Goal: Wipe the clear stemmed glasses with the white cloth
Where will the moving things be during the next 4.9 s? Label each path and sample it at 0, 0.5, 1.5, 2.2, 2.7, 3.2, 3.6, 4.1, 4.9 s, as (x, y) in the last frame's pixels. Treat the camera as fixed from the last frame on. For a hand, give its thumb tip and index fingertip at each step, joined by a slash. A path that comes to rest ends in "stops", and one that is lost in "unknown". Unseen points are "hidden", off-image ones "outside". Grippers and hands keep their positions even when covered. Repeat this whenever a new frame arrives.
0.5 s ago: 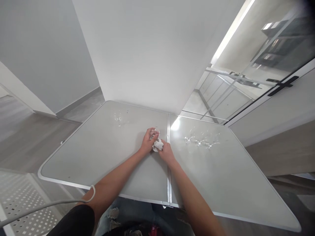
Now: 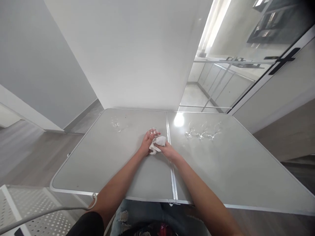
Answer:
white cloth: (157, 144) (159, 144) (163, 135) (164, 137) (163, 137) (163, 137) (164, 137) (164, 137) (167, 137)
left hand: (154, 133)/(156, 130) (153, 132)/(157, 132) (157, 136)/(149, 129) (159, 139)/(154, 131) (160, 140)/(154, 131) (160, 140)/(154, 131) (160, 140)/(154, 131) (160, 139)/(154, 131) (157, 136)/(152, 130)
right hand: (155, 144)/(154, 142) (157, 143)/(155, 141) (162, 134)/(160, 133) (163, 136)/(161, 131) (162, 137)/(161, 136) unknown

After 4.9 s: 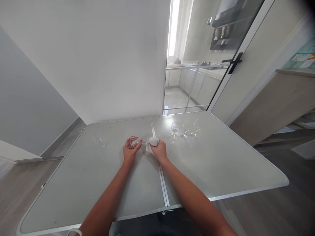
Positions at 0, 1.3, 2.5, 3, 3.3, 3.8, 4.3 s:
white cloth: (153, 143) (149, 148) (188, 154) (194, 165) (196, 169) (172, 163) (155, 151)
clear stemmed glass: (137, 142) (141, 146) (181, 139) (181, 142) stops
clear stemmed glass: (99, 141) (99, 141) (99, 141) (99, 141) (99, 141) (117, 139) (152, 150)
left hand: (142, 144)/(136, 140) (147, 151)/(141, 139) (139, 145)/(140, 141) (118, 142)/(112, 140) (105, 139)/(85, 142) (124, 140)/(116, 134) (150, 156)/(151, 148)
right hand: (150, 144)/(150, 144) (147, 151)/(147, 150) (184, 143)/(185, 143) (191, 160)/(195, 158) (198, 168)/(198, 167) (175, 161)/(178, 159) (155, 155)/(153, 144)

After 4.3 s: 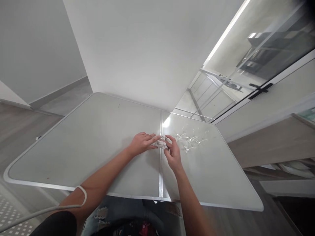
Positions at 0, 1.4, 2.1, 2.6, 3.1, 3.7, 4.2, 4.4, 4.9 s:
white cloth: (165, 144) (158, 146) (161, 149) (162, 156) (161, 159) (180, 141) (159, 135) (157, 136) (167, 138)
clear stemmed glass: (160, 142) (157, 145) (159, 147) (161, 148) (158, 151) (157, 137) (157, 133) (157, 136) (164, 139)
left hand: (157, 147)/(160, 139) (156, 153)/(157, 144) (158, 155)/(161, 144) (159, 156)/(162, 144) (159, 153)/(161, 154) (159, 144)/(159, 133) (156, 138)/(152, 144) (156, 137)/(153, 144) (161, 146)/(156, 151)
right hand: (164, 148)/(164, 137) (161, 155)/(157, 142) (165, 160)/(164, 143) (169, 152)/(170, 140) (166, 159)/(164, 141) (184, 142)/(184, 138) (165, 132)/(164, 128) (165, 132)/(157, 132) (175, 139)/(165, 131)

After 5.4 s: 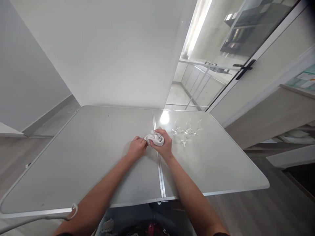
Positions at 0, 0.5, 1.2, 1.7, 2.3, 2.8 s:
white cloth: (156, 139) (159, 141) (150, 140) (148, 146) (146, 148) (147, 141)
clear stemmed glass: (154, 140) (157, 142) (147, 139) (142, 136) (140, 137) (135, 133)
left hand: (146, 142)/(146, 147) (151, 146)/(149, 151) (145, 143)/(147, 145) (142, 133)/(144, 130) (138, 134)/(143, 133) (138, 137)/(134, 128)
right hand: (151, 140)/(155, 132) (160, 134)/(157, 135) (147, 141)/(148, 137) (146, 144)/(147, 144) (143, 148)/(142, 147) (146, 139)/(144, 136)

